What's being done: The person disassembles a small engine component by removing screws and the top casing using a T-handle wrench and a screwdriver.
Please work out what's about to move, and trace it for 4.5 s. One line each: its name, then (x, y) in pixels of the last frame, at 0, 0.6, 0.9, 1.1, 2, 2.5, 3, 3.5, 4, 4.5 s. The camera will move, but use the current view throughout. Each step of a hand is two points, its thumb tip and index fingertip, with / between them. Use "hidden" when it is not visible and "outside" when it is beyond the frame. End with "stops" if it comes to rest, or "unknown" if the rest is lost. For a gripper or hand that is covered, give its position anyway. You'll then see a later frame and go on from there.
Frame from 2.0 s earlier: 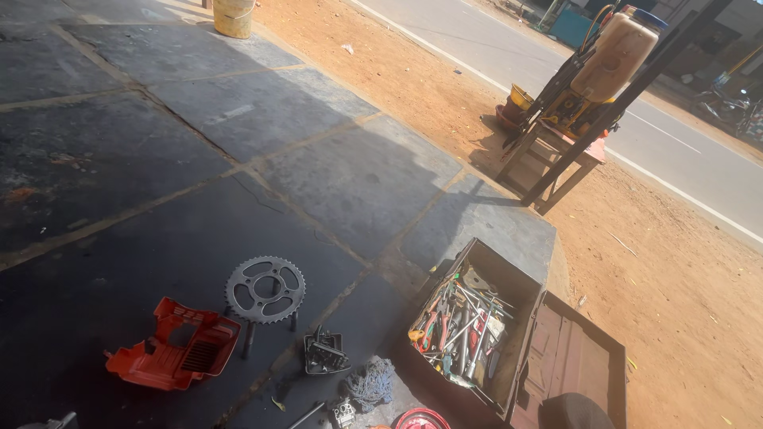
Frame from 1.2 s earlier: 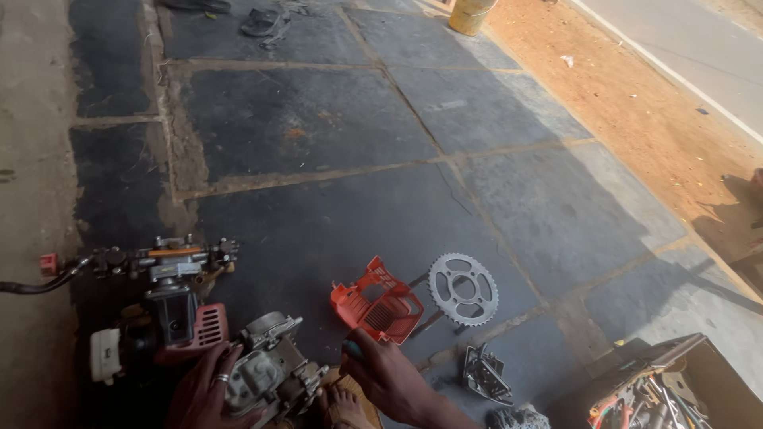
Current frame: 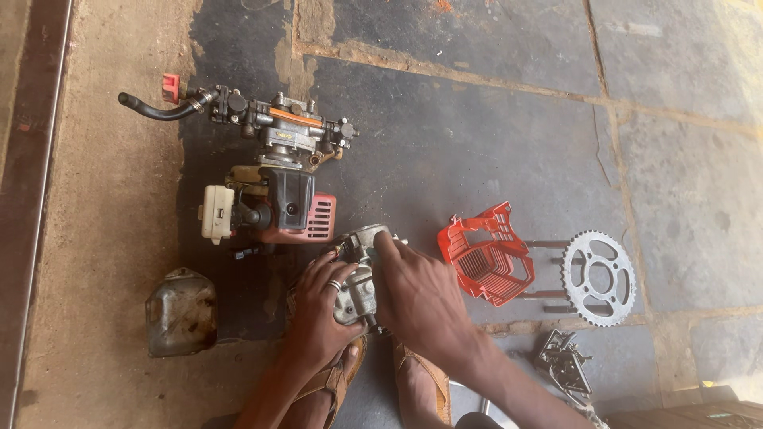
teal T-handle wrench: (373, 253) hidden hidden hidden hidden (398, 279) (400, 281) (401, 273) (408, 270) (401, 287)
left hand: (365, 326)/(354, 264) (368, 333)/(360, 270) (370, 332)/(361, 271) (368, 331)/(359, 272) (380, 310)/(383, 264) (376, 288)/(377, 274) (368, 289)/(382, 275) (369, 291)/(387, 271) (396, 291)/(395, 258) (388, 287)/(375, 266)
right hand: (376, 272)/(383, 258) (378, 269)/(379, 267) (383, 272)/(383, 272) (380, 270)/(379, 273) (403, 291)/(365, 248) (429, 290)/(432, 260) (438, 296)/(439, 270) (412, 306)/(411, 282) (409, 311)/(411, 296) (408, 319)/(407, 301)

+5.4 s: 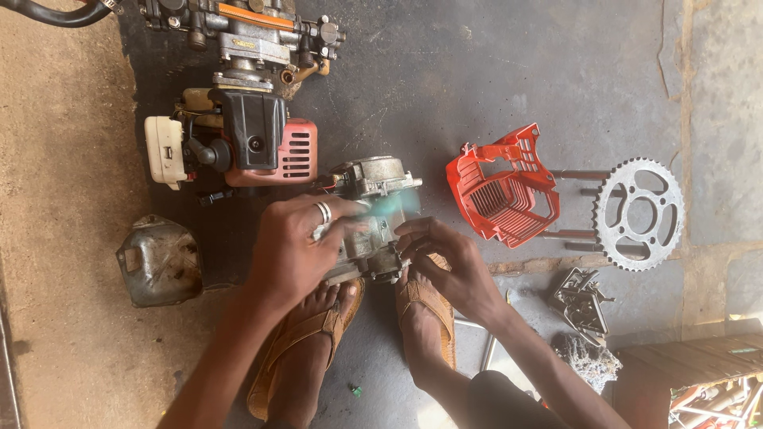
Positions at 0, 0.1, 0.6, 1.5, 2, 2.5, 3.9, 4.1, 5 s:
teal T-handle wrench: (389, 209) (383, 220) (390, 216) (363, 212) (373, 213) (364, 212) (408, 209) (403, 203) hidden
left hand: (354, 222)/(359, 213) (375, 226)/(358, 210) (368, 225)/(360, 209) (324, 222)/(344, 204) (341, 220)/(359, 204) (360, 226)/(336, 216) (342, 260)/(338, 204) (345, 265)/(338, 203) (357, 259)/(359, 196)
right hand: (411, 259)/(405, 233) (412, 258)/(405, 235) (409, 258)/(401, 232) (410, 247)/(397, 227) (407, 248)/(395, 231) (422, 230)/(416, 209) (394, 226)/(396, 201) (393, 215)/(396, 194) (376, 220)/(377, 230)

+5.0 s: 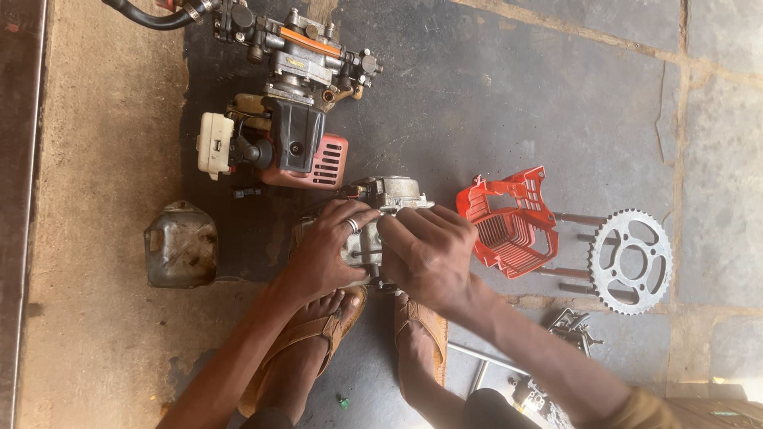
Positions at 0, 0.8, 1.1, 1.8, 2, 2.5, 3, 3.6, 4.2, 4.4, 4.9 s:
teal T-handle wrench: hidden hidden hidden hidden hidden hidden hidden hidden (396, 265) (409, 287) (415, 278)
left hand: (368, 271)/(378, 211) (367, 275)/(381, 216) (373, 271)/(378, 214) (369, 278)/(379, 221) (373, 281)/(381, 221) (379, 277)/(379, 220) (381, 283)/(397, 227) (382, 290)/(408, 282) (377, 276)/(397, 267) (383, 282)/(403, 265) (402, 277)/(409, 263)
right hand: (398, 233)/(400, 241) (395, 249)/(389, 245) (396, 240)/(389, 242) (381, 246)/(392, 249) (380, 248)/(393, 257) (360, 247)/(385, 257) (374, 279)/(405, 276) (382, 293)/(361, 259) (431, 296)/(415, 291) (448, 298)/(422, 253) (471, 266)/(477, 240)

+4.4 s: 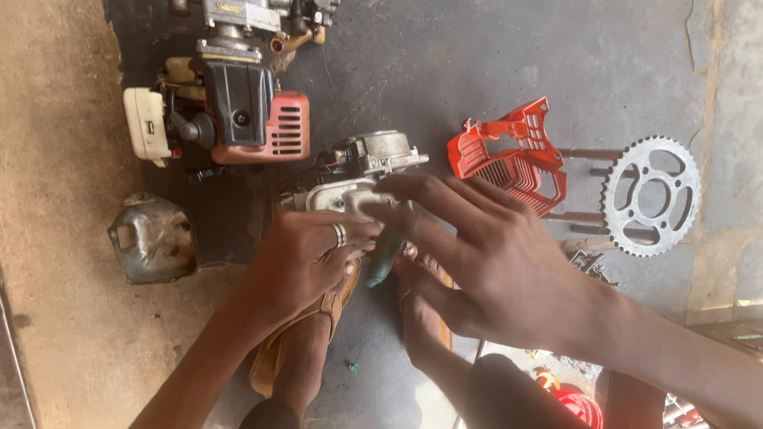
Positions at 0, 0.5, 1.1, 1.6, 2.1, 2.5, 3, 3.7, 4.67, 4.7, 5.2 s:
teal T-handle wrench: (384, 254) (389, 243) (364, 209) (389, 236) (374, 229) (388, 226) (370, 236) (407, 224) (409, 231) (407, 235) (392, 240)
left hand: (355, 251)/(374, 230) (375, 243)/(381, 226) (345, 233)/(372, 216) (353, 242)/(378, 228) (359, 231)/(367, 220) (370, 232)/(368, 220) (342, 247)/(363, 231) (357, 249)/(379, 222) (364, 248)/(391, 222) (358, 252)/(391, 226) (371, 236)/(369, 225)
right hand: (411, 269)/(370, 220) (447, 225)/(451, 194) (418, 258)/(374, 229) (440, 209)/(443, 186) (419, 242)/(409, 216) (372, 252)/(390, 193) (423, 246)/(390, 231) (414, 244)/(411, 210) (394, 244)/(400, 207) (394, 242)/(402, 205) (392, 279)/(400, 207)

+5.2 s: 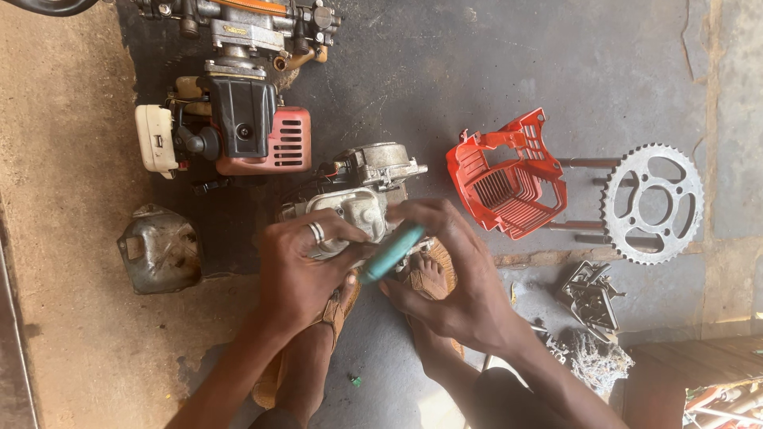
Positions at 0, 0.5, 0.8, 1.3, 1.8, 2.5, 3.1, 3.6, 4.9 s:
teal T-handle wrench: (390, 251) (392, 246) (392, 245) (384, 249) (395, 245) (396, 250) (393, 249) (396, 244) (410, 180)
left hand: (370, 248)/(368, 237) (368, 259)/(379, 238) (357, 252)/(375, 231) (365, 248)/(349, 242) (353, 254)/(370, 234) (343, 252)/(360, 230) (364, 258)/(372, 225) (370, 244)/(352, 235) (346, 284)/(335, 196)
right hand: (390, 290)/(397, 220) (372, 255)/(379, 242) (367, 262)/(370, 239) (362, 263)/(371, 237) (364, 263)/(362, 241) (368, 266)/(365, 245) (363, 255)/(366, 243) (368, 254)/(375, 234) (411, 193)/(409, 188)

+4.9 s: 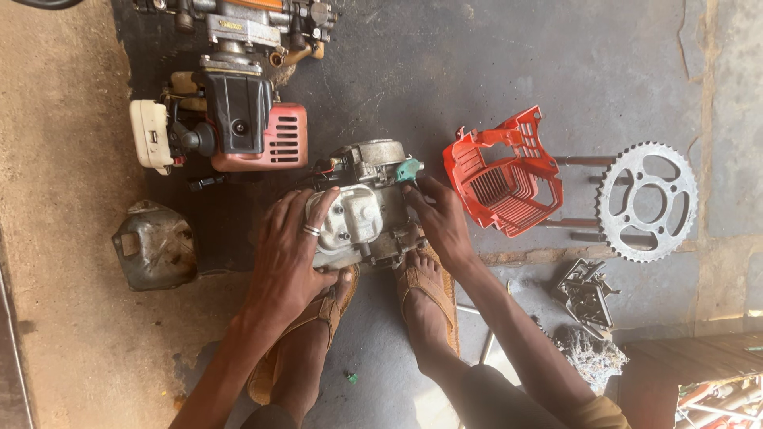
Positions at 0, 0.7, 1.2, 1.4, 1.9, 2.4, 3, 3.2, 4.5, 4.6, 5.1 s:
teal T-handle wrench: (408, 174) (398, 177) (388, 193) (378, 197) (367, 210) (385, 232) (357, 246) (371, 257) (392, 216) (394, 216) (389, 223)
silver metal muffler casing: (346, 219) (326, 240) (305, 255) (294, 260) (272, 274) (278, 279) (318, 296) (331, 296) (187, 329) (198, 335) (216, 342)
left hand: (343, 278)/(332, 190) (335, 308)/(295, 202) (289, 286)/(257, 230) (274, 290)/(249, 234) (247, 298)/(252, 250) (284, 316)/(259, 252) (339, 353)/(286, 255) (346, 359)/(311, 263) (177, 342)/(175, 293) (194, 342)/(187, 298) (214, 346)/(206, 305)
right hand: (409, 187)/(407, 182) (394, 206)/(391, 196) (383, 224)/(383, 215) (376, 231)/(376, 218) (357, 253)/(361, 222) (365, 261)/(370, 235) (343, 332)/(339, 250) (356, 334)/(343, 256) (379, 252)/(380, 205) (380, 252)/(380, 211) (379, 255)/(376, 217)

